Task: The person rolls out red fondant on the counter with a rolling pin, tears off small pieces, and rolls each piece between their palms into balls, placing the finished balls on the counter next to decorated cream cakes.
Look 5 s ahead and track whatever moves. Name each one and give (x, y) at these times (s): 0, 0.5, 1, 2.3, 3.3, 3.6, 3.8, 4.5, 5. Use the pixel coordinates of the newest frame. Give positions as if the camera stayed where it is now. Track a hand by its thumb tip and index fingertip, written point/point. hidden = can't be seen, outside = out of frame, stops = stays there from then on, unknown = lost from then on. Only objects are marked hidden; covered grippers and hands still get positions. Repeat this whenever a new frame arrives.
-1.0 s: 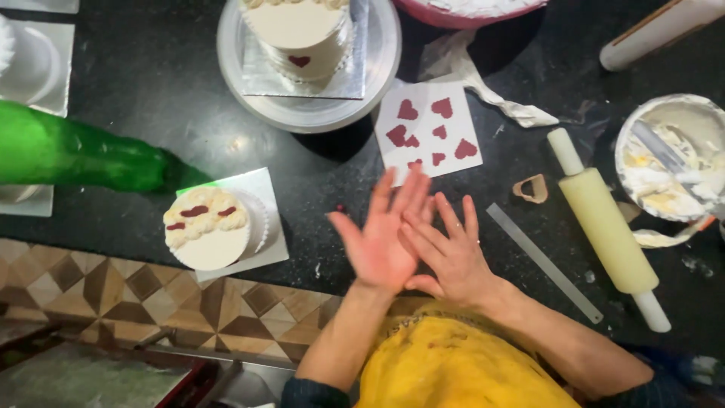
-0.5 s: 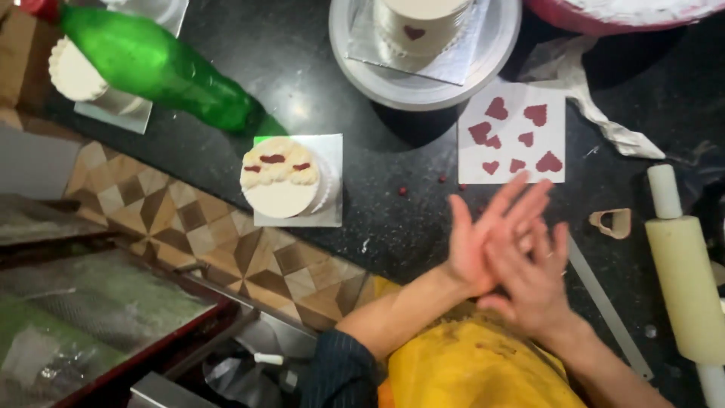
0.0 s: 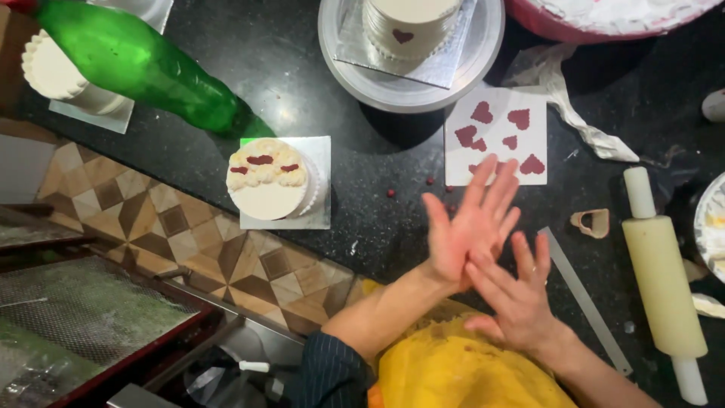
red fondant ball: (468, 256) (470, 248) hidden hidden hidden hidden hidden (493, 160) (493, 160)
left hand: (416, 198)/(488, 156) (411, 185)/(497, 155) (452, 308)/(467, 204) (394, 242)/(395, 241) (417, 224)/(412, 212) (403, 228)/(401, 221) (390, 230)/(389, 224) stops
right hand: (466, 322)/(473, 263) (479, 309)/(486, 246) (468, 310)/(469, 208) (428, 190)/(424, 177) (470, 220)/(473, 201) (479, 210)/(476, 199) (499, 176)/(497, 167) (494, 181)/(493, 172) (446, 215)/(445, 200)

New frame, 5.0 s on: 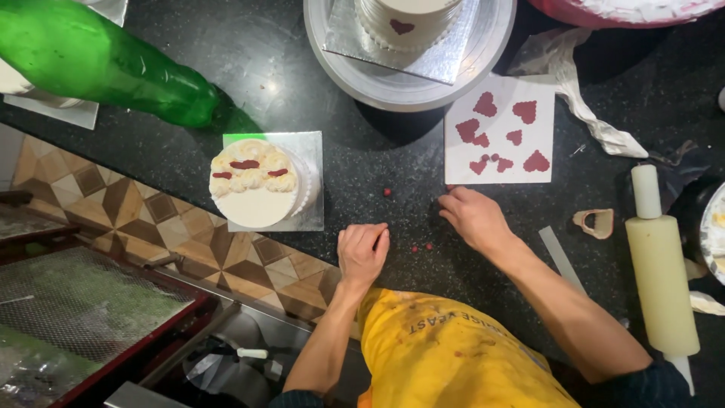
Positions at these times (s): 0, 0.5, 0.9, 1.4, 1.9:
left hand: (385, 231)/(385, 227) (385, 230)/(384, 226) (384, 224)/(383, 217) (405, 215)/(403, 205) (405, 241)/(415, 232)
right hand: (443, 216)/(442, 199) (512, 148)/(508, 139) (463, 190)/(462, 178) (445, 214)/(443, 204) (445, 242)/(442, 230)

